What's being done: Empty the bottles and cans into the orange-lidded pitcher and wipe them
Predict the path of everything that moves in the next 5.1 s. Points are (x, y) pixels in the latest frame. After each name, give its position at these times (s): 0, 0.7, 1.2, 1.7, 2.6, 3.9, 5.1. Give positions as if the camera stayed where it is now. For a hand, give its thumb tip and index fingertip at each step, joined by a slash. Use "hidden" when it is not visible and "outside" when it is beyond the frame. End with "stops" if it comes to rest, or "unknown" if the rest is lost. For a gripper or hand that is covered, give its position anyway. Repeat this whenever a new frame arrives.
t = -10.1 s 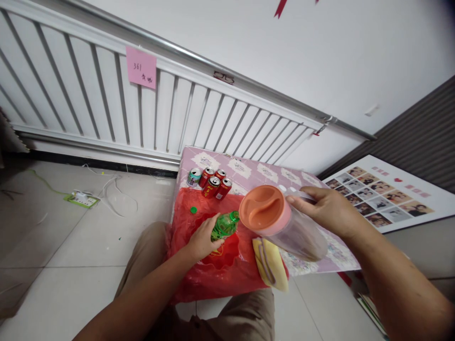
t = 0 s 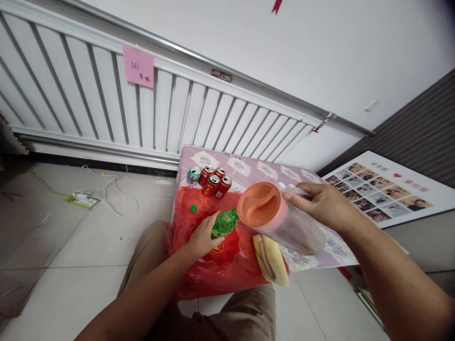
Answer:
orange-lidded pitcher: (282, 220) (282, 213) (269, 195) (261, 202) stops
green bottle cap: (193, 208) (193, 208) (193, 208) (193, 208) (193, 208) (194, 207) (252, 249)
left hand: (222, 238)/(221, 211) (222, 237)/(220, 212) (222, 238)/(220, 213) (222, 237)/(218, 214) (222, 237)/(218, 213) (195, 210)/(196, 207) (222, 250)/(219, 225)
right hand: (280, 195)/(303, 202) (311, 192)/(313, 210) (292, 195)/(285, 206) (278, 207)/(273, 211) (257, 259)/(257, 250) (239, 270)/(235, 263) (254, 246)/(250, 241)

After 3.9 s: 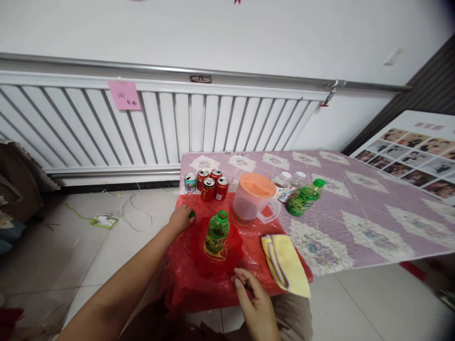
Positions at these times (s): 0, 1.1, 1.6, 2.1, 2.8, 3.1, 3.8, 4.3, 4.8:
green plastic bottle: (217, 234) (215, 233) (221, 225) (220, 226) (219, 228) stops
green bottle cap: (192, 214) (243, 254) (225, 210) (222, 214) stops
left hand: (193, 217)/(194, 214) (214, 257)/(208, 230) (222, 235)/(216, 212) stops
right hand: (236, 278)/(233, 270) (242, 250)/(242, 244) (227, 215)/(220, 205) (228, 219)/(214, 214) (217, 216)/(226, 213) (221, 218)/(218, 201) (221, 220)/(222, 208) (238, 215)/(227, 211) (220, 217)/(219, 207)

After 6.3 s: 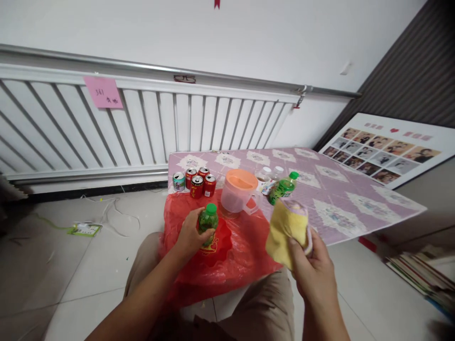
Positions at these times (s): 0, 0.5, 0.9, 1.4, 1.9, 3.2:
yellow cloth: (288, 233) (200, 208) (211, 216) (236, 228) (220, 222) (219, 223)
right hand: (288, 236)/(296, 222) (214, 225)/(198, 209) (219, 234)/(214, 220) (238, 227)/(243, 216) (220, 229)/(226, 214) (221, 233)/(223, 218)

